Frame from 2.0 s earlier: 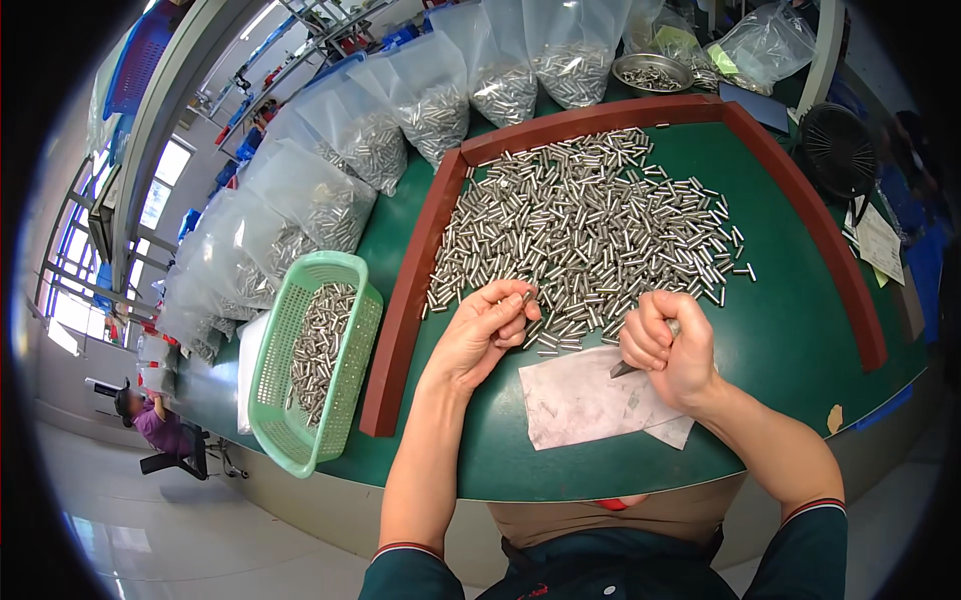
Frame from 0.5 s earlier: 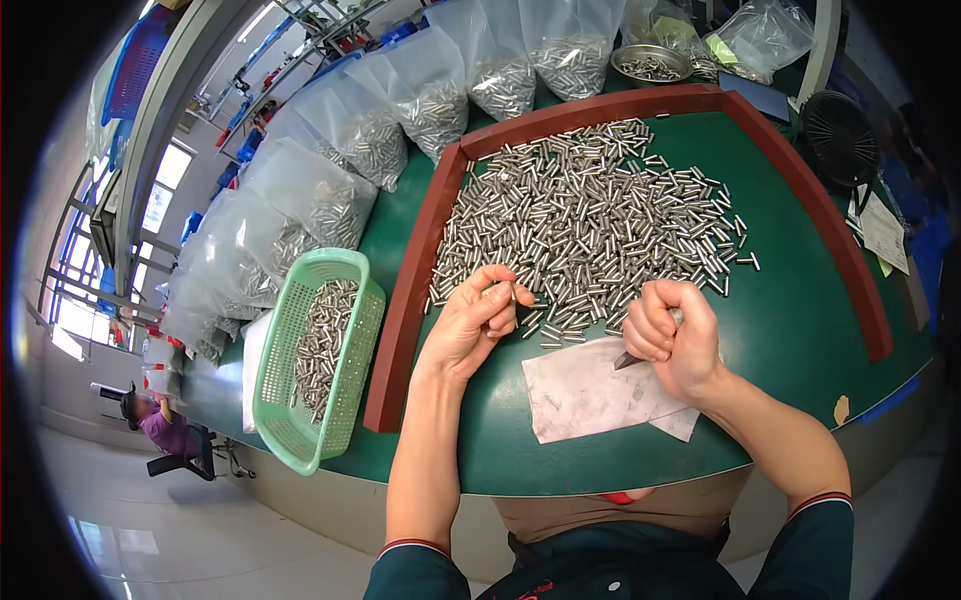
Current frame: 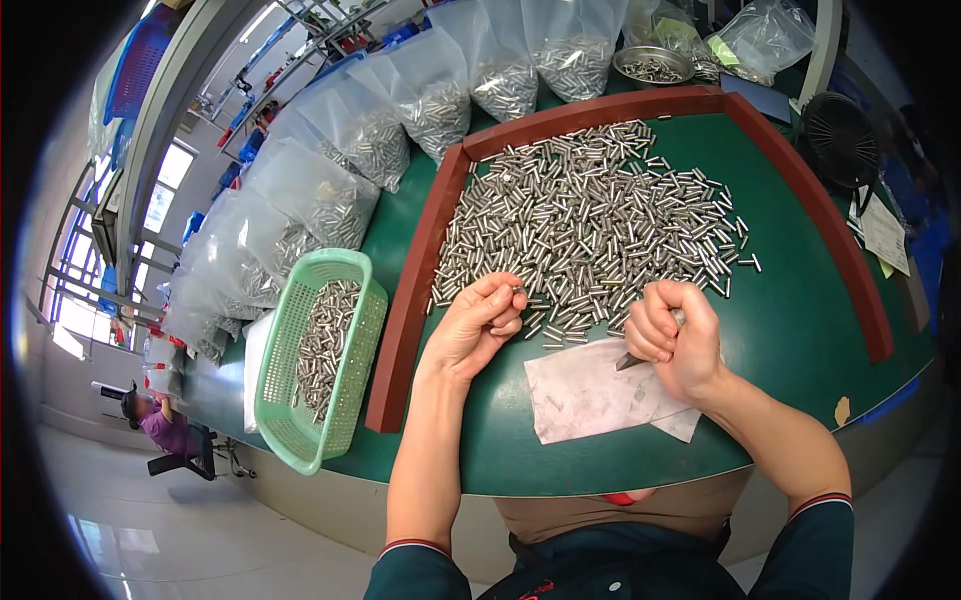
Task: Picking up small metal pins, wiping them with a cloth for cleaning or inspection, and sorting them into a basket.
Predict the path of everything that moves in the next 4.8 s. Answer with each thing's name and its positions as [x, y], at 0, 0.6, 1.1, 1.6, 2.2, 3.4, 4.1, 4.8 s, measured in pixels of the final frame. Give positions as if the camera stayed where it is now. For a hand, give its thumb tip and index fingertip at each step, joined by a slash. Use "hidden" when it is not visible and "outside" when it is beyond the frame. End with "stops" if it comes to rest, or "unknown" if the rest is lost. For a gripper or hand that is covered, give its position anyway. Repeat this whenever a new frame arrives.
small silver metal pin: [517, 289] [593, 345] [604, 373] [604, 373] [602, 375] [591, 359] hidden hidden
left hand: [502, 286]/[512, 283] [588, 345]/[577, 345] [587, 381]/[583, 377] [586, 379]/[579, 377] [588, 379]/[579, 378] [584, 363]/[578, 364] [470, 281]/[482, 315] [501, 311]/[497, 317]

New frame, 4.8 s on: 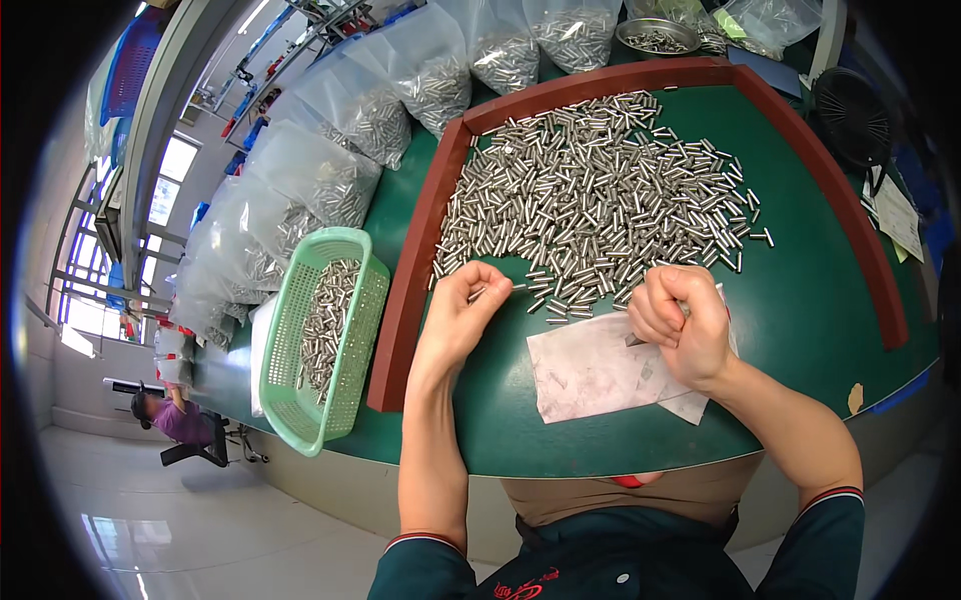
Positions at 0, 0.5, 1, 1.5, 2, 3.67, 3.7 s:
small silver metal pin: [517, 286] [513, 279] [512, 281] [617, 346] [616, 347] [548, 300] [537, 301]
left hand: [502, 285]/[499, 291] [502, 276]/[514, 271] [503, 275]/[517, 277] [605, 350]/[596, 343] [603, 352]/[593, 349] [530, 289]/[545, 296] [519, 282]/[537, 290]
right hand: [661, 273]/[682, 324] [663, 270]/[683, 316] [661, 272]/[681, 318] [659, 270]/[678, 321] [658, 284]/[678, 333] [647, 291]/[671, 340] [648, 290]/[673, 338]

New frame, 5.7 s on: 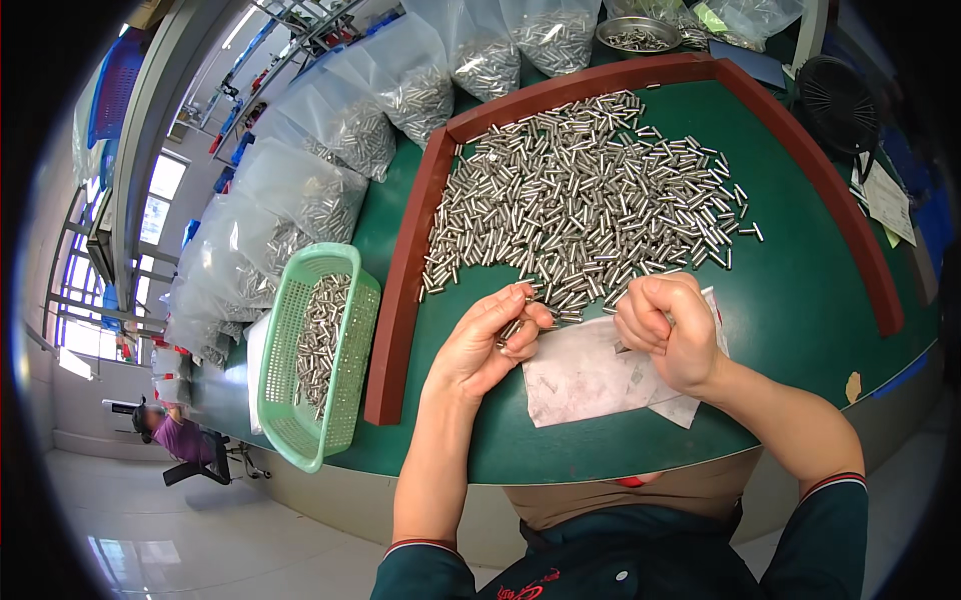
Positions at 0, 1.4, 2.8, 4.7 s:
left hand: [511, 291]/[528, 294] [322, 332]/[313, 325] [536, 314]/[550, 307] [516, 307]/[526, 304]

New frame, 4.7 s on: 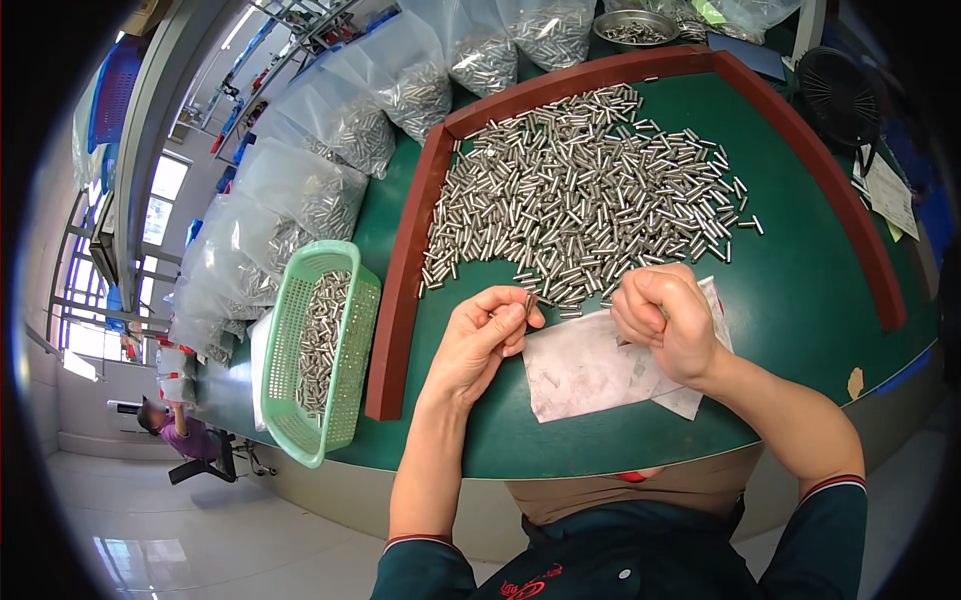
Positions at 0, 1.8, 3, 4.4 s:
small silver metal pin: [530, 303] [595, 346] [502, 301] hidden
left hand: [514, 303]/[524, 300] [585, 354]/[575, 352] [488, 291]/[502, 294] [515, 300]/[504, 304]

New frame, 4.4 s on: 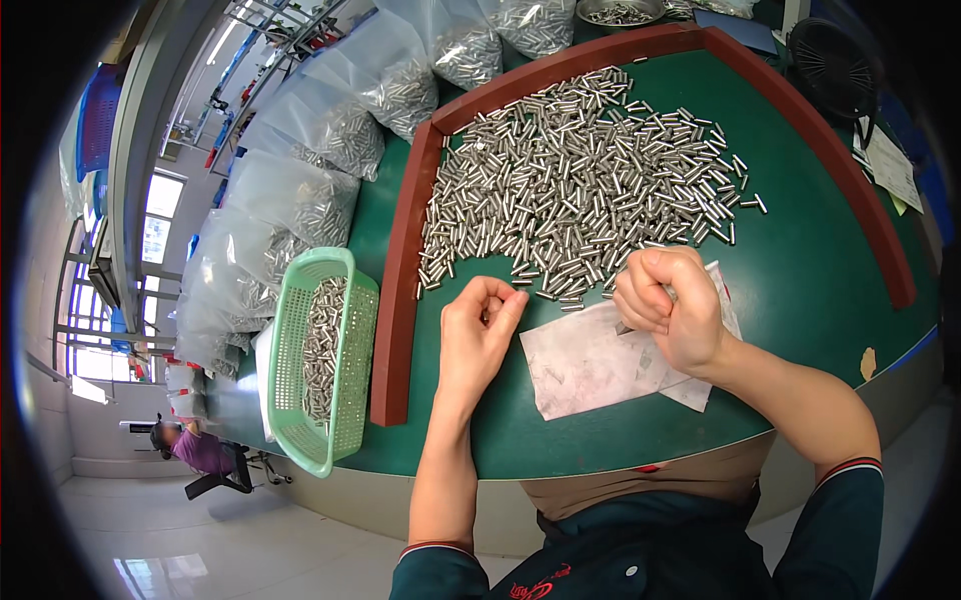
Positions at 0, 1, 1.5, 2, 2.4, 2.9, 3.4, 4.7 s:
small silver metal pin: hidden [512, 291] [511, 293] [509, 291] [577, 319] [610, 339] hidden [522, 306]
left hand: [515, 295]/[504, 299] [502, 295]/[510, 283] [499, 289]/[517, 284] [498, 288]/[519, 287] [568, 329]/[561, 324] [599, 347]/[589, 346] unknown

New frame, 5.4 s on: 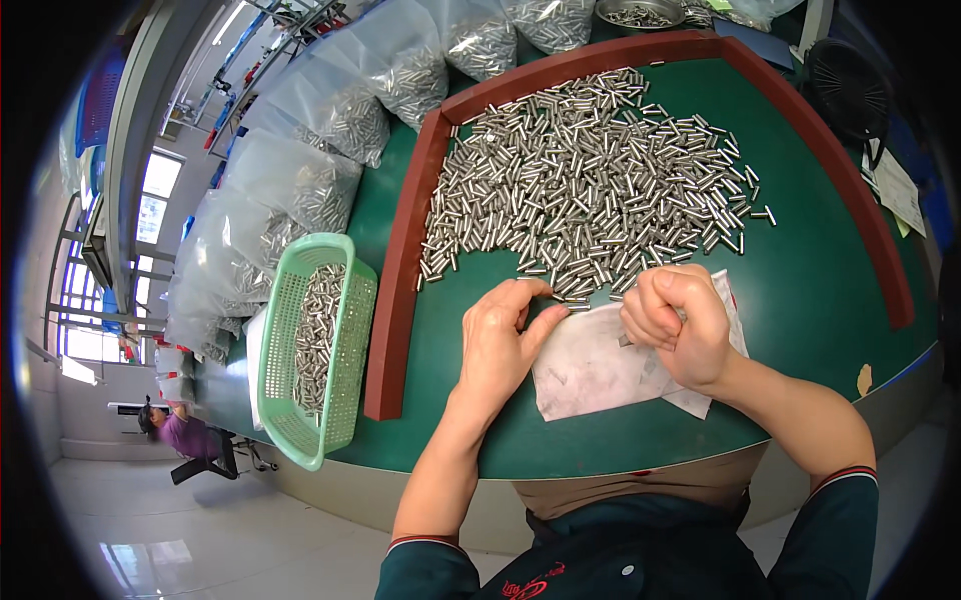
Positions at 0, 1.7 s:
left hand: [552, 312]/[540, 298] [512, 288]/[530, 282]

